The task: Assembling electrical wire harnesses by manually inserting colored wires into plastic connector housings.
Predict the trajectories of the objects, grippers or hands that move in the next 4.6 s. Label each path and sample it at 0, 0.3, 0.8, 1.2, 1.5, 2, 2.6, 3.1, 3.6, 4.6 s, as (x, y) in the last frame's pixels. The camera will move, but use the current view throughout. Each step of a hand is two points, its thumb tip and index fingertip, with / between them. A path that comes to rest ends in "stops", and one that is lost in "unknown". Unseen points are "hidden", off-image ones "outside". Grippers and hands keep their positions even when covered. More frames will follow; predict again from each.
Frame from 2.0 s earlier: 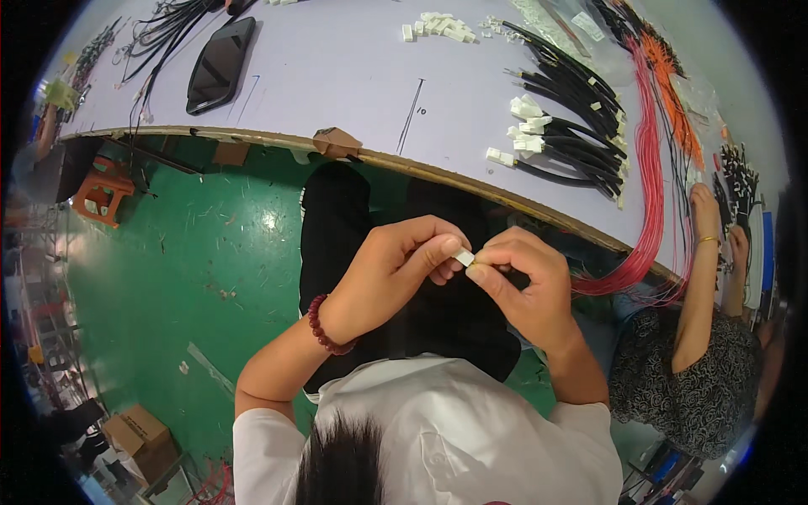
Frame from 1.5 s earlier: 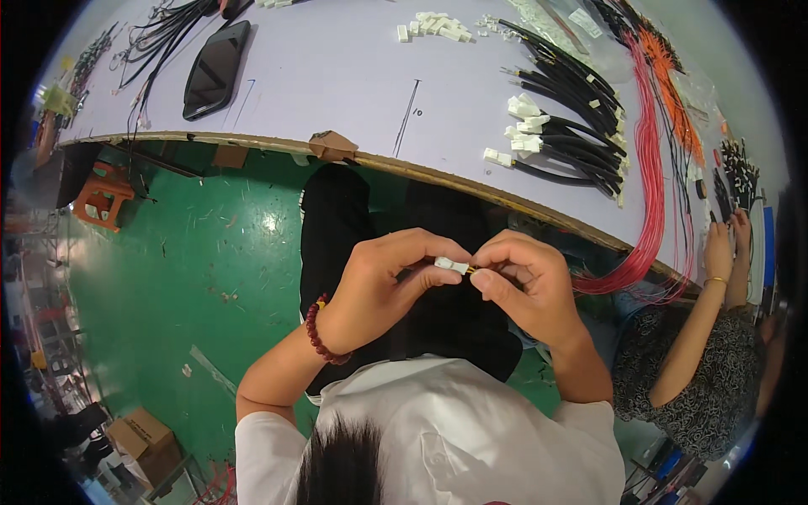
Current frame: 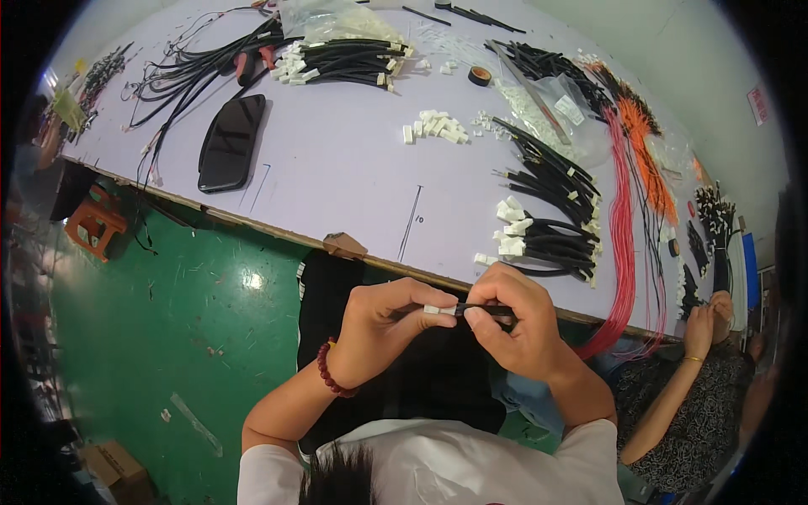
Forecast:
short black sleeved cable: (490, 312) (471, 260) (463, 263) (497, 302) hidden hidden hidden (506, 341) (552, 226) hidden
white connector housing: (439, 309) (413, 244) (403, 247) (424, 293) (448, 331) (460, 345) (462, 345) (476, 336) (518, 225) hidden
small white locking clip: hidden hidden hidden (455, 293) (463, 334) (484, 348) (477, 349) (484, 336) hidden hidden
left hand: (443, 318)/(445, 305) (419, 253)/(424, 235) (391, 245)/(410, 231) (416, 299)/(428, 279) (444, 340)/(451, 318) (452, 351)/(459, 331) (455, 348)/(459, 331) (468, 344)/(473, 320) (435, 228)/(435, 204) (508, 263)/(506, 239)
right hand: (469, 317)/(475, 309) (495, 140)/(493, 129) (483, 137)/(489, 137) (463, 303)/(472, 297) (469, 351)/(480, 339) (487, 355)/(504, 342) (477, 357)/(498, 341) (480, 346)/(492, 321) (541, 215)/(544, 205) (540, 269)/(547, 258)

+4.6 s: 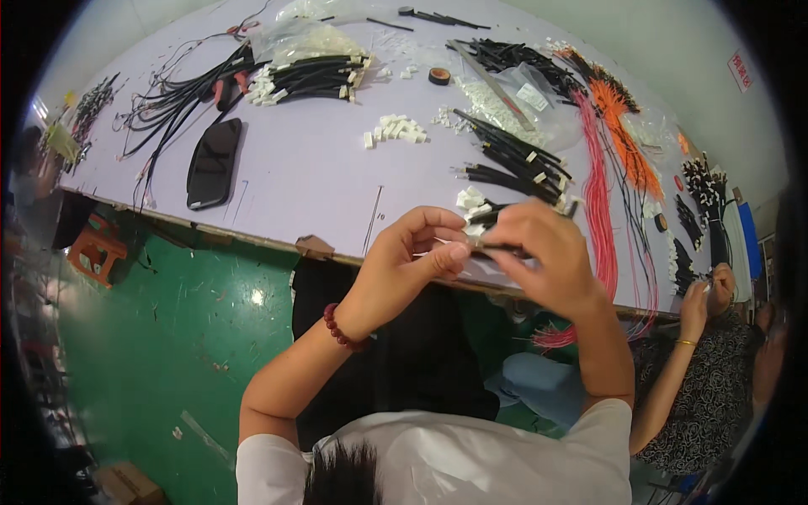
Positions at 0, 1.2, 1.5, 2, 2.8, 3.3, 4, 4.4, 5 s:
short black sleeved cable: (511, 250) (527, 319) (460, 350) (462, 366) (452, 361) (451, 345) (475, 319) (452, 328) (453, 360)
white connector housing: hidden hidden hidden hidden hidden hidden hidden (400, 290) (408, 336)
left hand: (460, 247)/(461, 226) (434, 359)/(440, 346) (427, 352)/(431, 339) (423, 347)/(427, 341) (421, 337)/(425, 334) (417, 326)/(417, 323) (364, 147)/(381, 133) (388, 291)/(409, 267) (400, 345)/(412, 316)
right hand: (496, 250)/(498, 238) (448, 352)/(451, 357) (440, 354)/(448, 346) (441, 355)/(441, 341) (438, 343)/(439, 339) (434, 332)/(436, 332) (466, 295)/(464, 287) (442, 307)/(441, 303) (437, 348)/(440, 348)

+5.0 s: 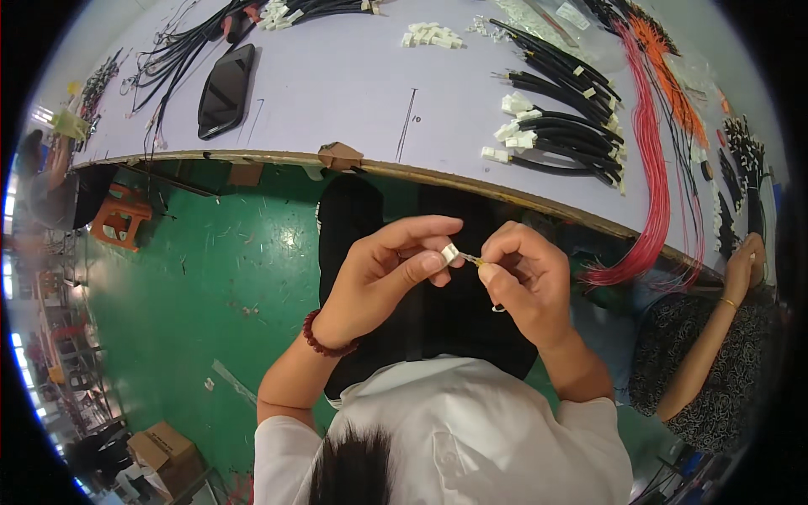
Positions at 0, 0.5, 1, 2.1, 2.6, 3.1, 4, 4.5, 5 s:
short black sleeved cable: (502, 285) (510, 280) (512, 285) (494, 257) (504, 243) (471, 169) (463, 161) (479, 231) (471, 254)
white connector housing: (451, 254) (452, 267) (457, 275) (449, 250) (460, 237) (414, 151) (408, 152) (445, 218) (454, 234)
small white locking clip: hidden hidden hidden hidden hidden hidden (483, 39) (466, 211) (468, 242)
left hand: (442, 264)/(456, 231) (439, 271)/(451, 256) (443, 278)/(453, 261) (434, 248)/(437, 240) (447, 236)/(455, 225) (415, 149)/(416, 135) (395, 145)/(411, 129) (445, 218)/(456, 206) (455, 238)/(462, 228)
right hand: (484, 270)/(487, 270) (486, 278)/(491, 278) (485, 282)/(489, 278) (471, 253)/(471, 245) (481, 239)/(481, 233) (496, 84)/(486, 88) (495, 41)/(498, 39) (475, 218)/(471, 204) (472, 253)/(472, 231)

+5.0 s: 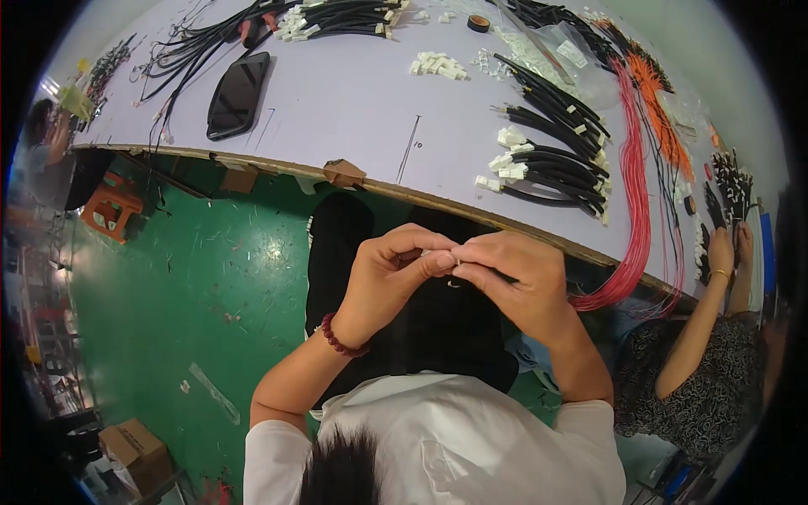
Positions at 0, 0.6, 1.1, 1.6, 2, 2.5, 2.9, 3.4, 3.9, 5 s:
short black sleeved cable: (460, 274) hidden hidden hidden (588, 183) (556, 176) hidden hidden hidden hidden
white connector housing: (444, 255) (447, 255) (455, 265) (466, 271) (542, 169) (512, 175) hidden hidden hidden hidden
short black sleeved cable: hidden hidden hidden hidden hidden hidden (541, 116) (560, 115) (528, 268) (483, 312)
left hand: (447, 258)/(454, 249) (436, 254)/(450, 238) (443, 265)/(450, 250) (457, 271)/(460, 260) (437, 211)/(446, 186) (423, 105)/(429, 100) (451, 87)/(461, 75) (468, 84)/(469, 81) (464, 291)/(455, 253) (439, 313)/(428, 304)
right hand: (462, 272)/(464, 252) (465, 265)/(472, 246) (463, 273)/(473, 258) (468, 282)/(477, 266) (563, 181)/(567, 165) (537, 110)/(536, 103) (537, 121)/(537, 112) (552, 122)/(559, 108) (481, 271)/(493, 272) (452, 316)/(471, 310)

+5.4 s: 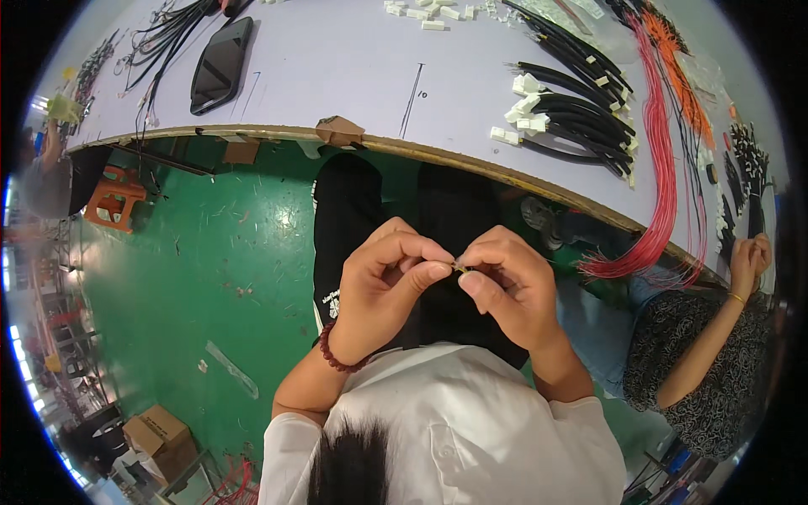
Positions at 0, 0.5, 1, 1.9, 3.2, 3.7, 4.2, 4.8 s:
left hand: (447, 270)/(448, 260) (445, 264)/(444, 255) (432, 257)/(437, 249) (445, 246)/(444, 251) (435, 257)/(438, 238) (438, 249)/(448, 214) (436, 249)/(440, 225) (426, 252)/(431, 239)
right hand: (465, 281)/(465, 268) (466, 260)/(462, 257) (458, 263)/(454, 258) (465, 266)/(465, 263) (481, 256)/(479, 258) (479, 250)/(482, 256) (471, 259)/(470, 261) (468, 263)/(467, 264)

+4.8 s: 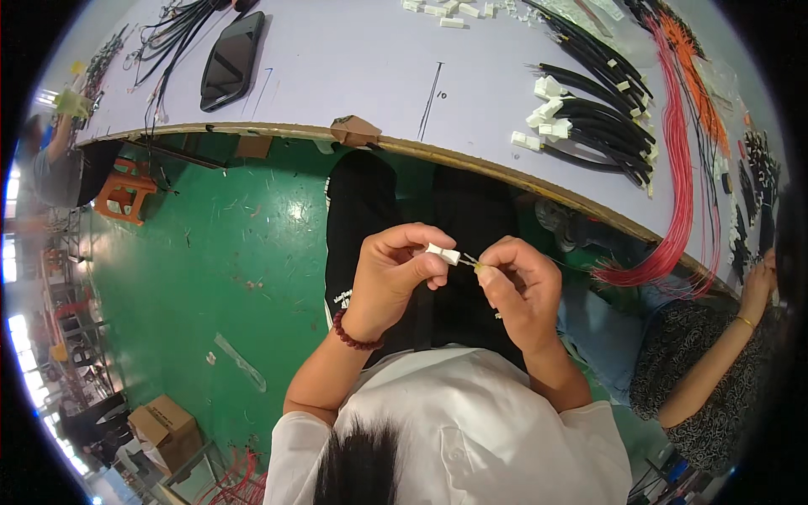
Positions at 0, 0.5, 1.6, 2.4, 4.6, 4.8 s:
short black sleeved cable: (501, 289) (506, 286) (507, 279) (493, 246) (530, 101) hidden
white connector housing: (443, 254) (448, 265) (455, 266) (461, 239) (471, 95) (483, 134)
left hand: (443, 259)/(448, 244) (453, 280)/(451, 251) (460, 280)/(463, 259) (455, 244)/(452, 227) (451, 83)/(471, 77) (461, 127)/(485, 116)
right hand: (485, 270)/(484, 272) (480, 277)/(486, 280) (479, 272)/(485, 275) (474, 244)/(477, 239) (529, 84)/(511, 61) (505, 147)/(508, 124)

